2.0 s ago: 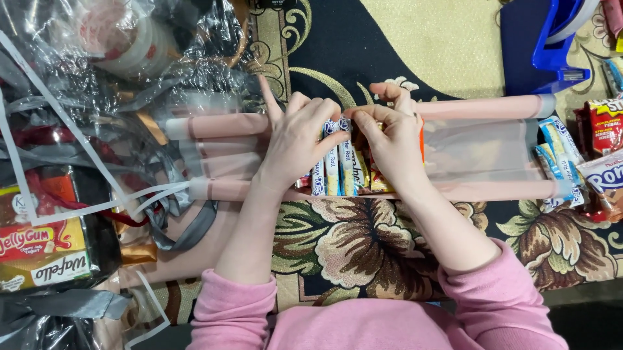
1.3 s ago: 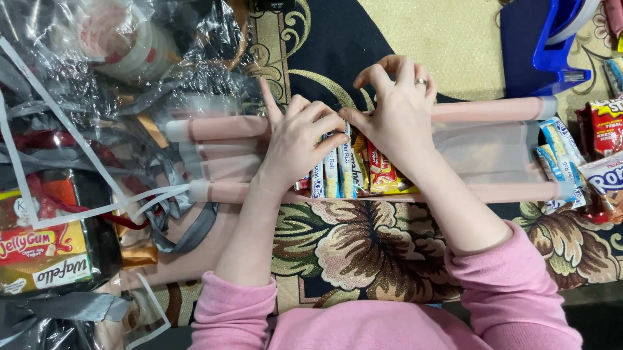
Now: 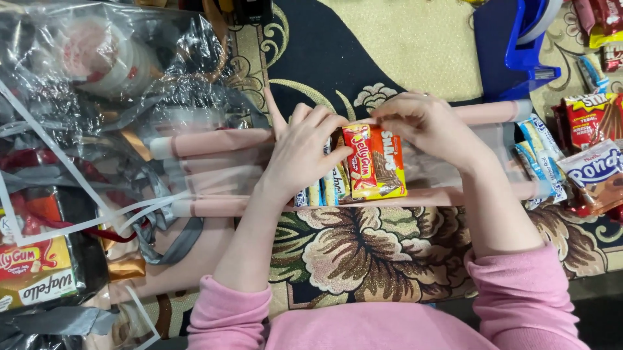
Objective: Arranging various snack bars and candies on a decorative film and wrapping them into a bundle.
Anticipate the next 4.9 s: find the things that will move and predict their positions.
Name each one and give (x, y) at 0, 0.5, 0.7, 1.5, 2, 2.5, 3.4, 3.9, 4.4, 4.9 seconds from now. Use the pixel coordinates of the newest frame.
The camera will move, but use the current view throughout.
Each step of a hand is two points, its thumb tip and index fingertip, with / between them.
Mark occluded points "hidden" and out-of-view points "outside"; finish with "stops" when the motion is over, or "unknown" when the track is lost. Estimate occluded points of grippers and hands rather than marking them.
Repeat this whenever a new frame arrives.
strip of clear tape: hidden (548, 70) (419, 103) (363, 122) hidden hidden hidden hidden hidden hidden
strip of clear tape: hidden hidden hidden hidden hidden (539, 73) (538, 83) (559, 94) (364, 120) (356, 126)
right hand: (384, 123)/(375, 116) (558, 68)/(552, 57) (429, 104)/(424, 98) (369, 121)/(371, 121) (395, 108)/(390, 97) (549, 62)/(547, 69) (537, 86)/(538, 91) (559, 92)/(554, 97) (372, 117)/(372, 117) (360, 122)/(362, 124)

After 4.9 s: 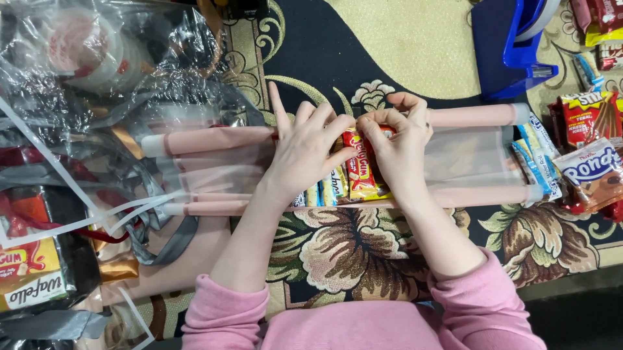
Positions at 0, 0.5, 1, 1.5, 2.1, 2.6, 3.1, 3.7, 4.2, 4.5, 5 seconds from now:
left hand: (358, 150)/(350, 124) (360, 148)/(353, 130) (359, 149)/(346, 122) (360, 150)/(348, 124) (383, 138)/(373, 121) (388, 152)/(378, 119) (325, 212)/(323, 176) (333, 205)/(330, 179) (392, 201)/(395, 184) stops
right hand: (361, 119)/(363, 121) (358, 121)/(363, 113) (359, 125)/(364, 123) (410, 120)/(415, 119) (421, 183)/(420, 161) (429, 162)/(425, 141) (399, 200)/(399, 192) (401, 198)/(404, 193) (405, 201)/(412, 200) (406, 199)/(422, 195) (400, 204)/(417, 196)

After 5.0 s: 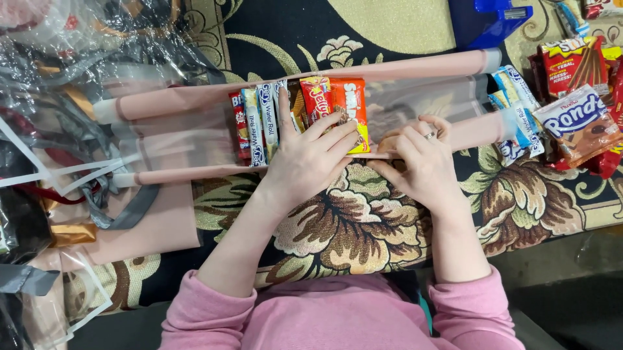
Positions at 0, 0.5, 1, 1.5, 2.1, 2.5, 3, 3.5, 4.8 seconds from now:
strip of clear tape: hidden hidden hidden (512, 7) (521, 32) (509, 34) (525, 39) (385, 130) (363, 152)
left hand: (355, 152)/(357, 134) (356, 152)/(358, 134) (352, 151)/(358, 137) (352, 152)/(359, 138) (350, 152)/(357, 136) (352, 150)/(358, 137) (350, 151)/(358, 138) (348, 149)/(360, 136) (343, 150)/(356, 142)
right hand: (366, 158)/(381, 149) (369, 150)/(374, 149) (427, 104)/(422, 92) outside/(518, 3) (520, 41)/(523, 41) (507, 41)/(506, 36) (528, 43)/(523, 35) (394, 134)/(421, 96) (362, 157)/(377, 160)

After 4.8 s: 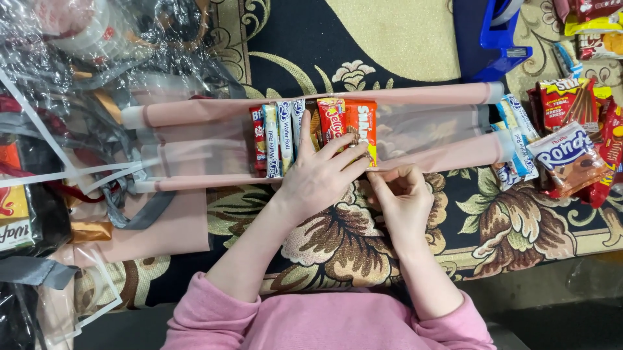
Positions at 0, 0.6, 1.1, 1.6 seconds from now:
right hand: (370, 174)/(384, 178) (374, 176)/(381, 175) (372, 167)/(376, 164) (387, 133)/(385, 123)

